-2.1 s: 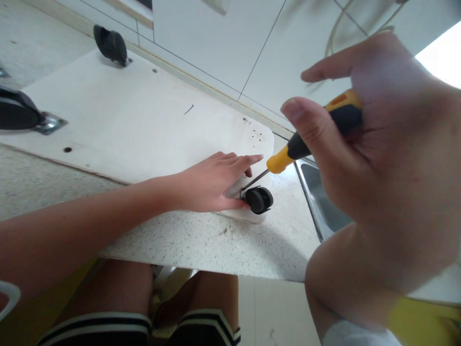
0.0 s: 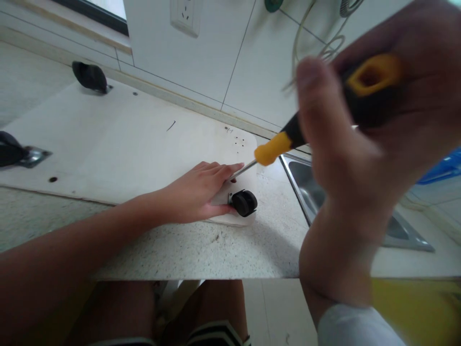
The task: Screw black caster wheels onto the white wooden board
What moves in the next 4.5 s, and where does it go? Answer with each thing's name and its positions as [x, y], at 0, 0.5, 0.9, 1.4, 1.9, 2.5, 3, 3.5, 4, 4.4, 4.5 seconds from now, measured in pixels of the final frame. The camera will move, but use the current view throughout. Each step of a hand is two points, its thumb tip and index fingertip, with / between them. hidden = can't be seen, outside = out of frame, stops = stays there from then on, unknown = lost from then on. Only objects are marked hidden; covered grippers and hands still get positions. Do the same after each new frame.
yellow and black screwdriver: [282, 142] [280, 157] [264, 147] [262, 150] [262, 149] [267, 149] [277, 154] [283, 155] [287, 155] [286, 172] [284, 173]
black caster wheel: [243, 203] [242, 202] [242, 199] [245, 196] [243, 196] [240, 197] [242, 196] [245, 193] [239, 189] stops
left hand: [237, 209]/[244, 173] [242, 209]/[252, 196] [243, 205]/[249, 194] [242, 203]/[252, 185] [240, 203]/[249, 185] [237, 202]/[246, 186] [236, 202]/[248, 187] [240, 203]/[255, 180] [245, 201]/[243, 179] [245, 204]/[250, 182] [245, 203]/[251, 182]
right hand: [289, 78]/[297, 100] [305, 133]/[298, 156] [279, 139]/[266, 153] [274, 143]/[263, 154] [274, 143]/[262, 154] [276, 142]/[268, 152] [291, 142]/[282, 152] [299, 147]/[291, 149] [302, 149]/[292, 155] [305, 147]/[292, 156] [302, 144]/[291, 154]

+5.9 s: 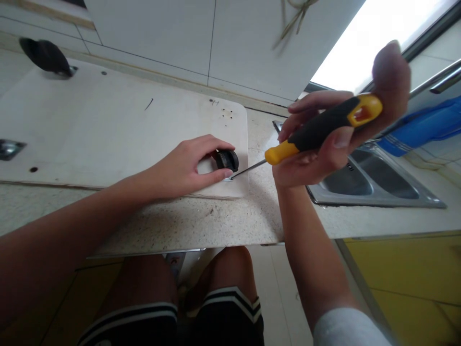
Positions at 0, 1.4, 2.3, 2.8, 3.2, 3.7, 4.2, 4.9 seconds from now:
yellow and black screwdriver: hidden [258, 150] [185, 331] [182, 314] [192, 309] outside [294, 172] [273, 163]

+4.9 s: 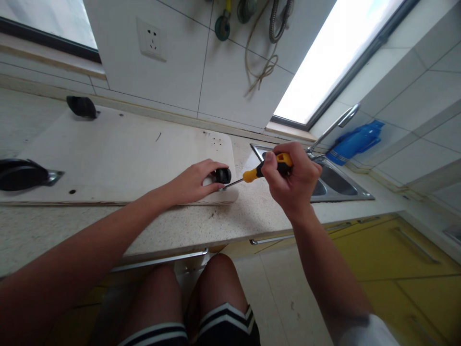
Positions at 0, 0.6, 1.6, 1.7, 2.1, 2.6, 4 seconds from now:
yellow and black screwdriver: [253, 174] [255, 172] [246, 165] [247, 167] [244, 166] [265, 164] [251, 166]
black caster wheel: [223, 176] [222, 176] [222, 177] [223, 176] [224, 178] [223, 181] [239, 191]
left hand: [222, 185]/[229, 169] [223, 185]/[229, 170] [224, 185]/[228, 170] [224, 185]/[228, 170] [224, 186]/[227, 170] [222, 187]/[224, 167] [156, 194]/[181, 183]
right hand: [268, 154]/[270, 161] [270, 151]/[273, 158] [261, 137]/[256, 145] [259, 139]/[259, 150] [236, 138]/[264, 149] [282, 136]/[290, 159] [255, 174]/[254, 175]

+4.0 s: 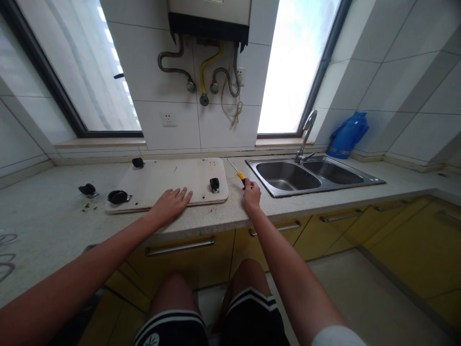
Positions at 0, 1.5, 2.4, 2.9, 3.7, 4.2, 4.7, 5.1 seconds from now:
yellow and black screwdriver: [241, 176] [241, 177] [240, 175] [233, 151] [230, 160] stops
black caster wheel: [87, 189] [87, 189] [122, 158] [142, 140] [215, 163] stops
left hand: [177, 202]/[192, 195] [176, 216]/[193, 208] unknown
right hand: [243, 180]/[245, 182] [244, 179]/[246, 182] [243, 178]/[244, 183] [235, 156]/[237, 158] [233, 161]/[233, 166] stops

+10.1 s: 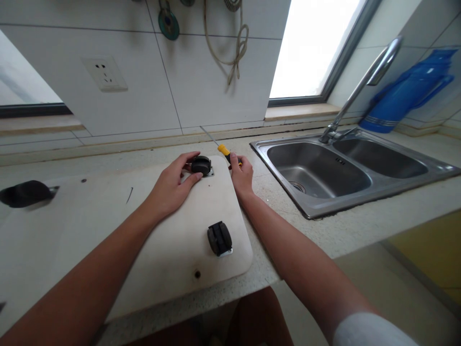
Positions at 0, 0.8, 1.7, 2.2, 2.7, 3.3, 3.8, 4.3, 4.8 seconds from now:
left hand: [202, 173]/[200, 154] [199, 172]/[201, 154] [200, 172]/[201, 155] [203, 176]/[200, 154] [208, 180]/[201, 155] [209, 185]/[200, 153] [156, 176]/[145, 136] outside outside

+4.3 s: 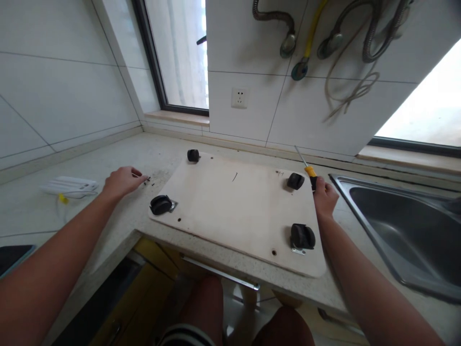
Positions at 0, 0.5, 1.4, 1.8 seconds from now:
yellow and black screwdriver: [310, 171] [313, 171] [319, 177] [312, 178]
left hand: [156, 171]/[139, 177] [158, 176]/[142, 184] [294, 162]/[292, 157] [287, 162]/[285, 159]
right hand: [317, 175]/[313, 183] [319, 175]/[314, 182] [332, 174]/[321, 180] [326, 173]/[320, 179]

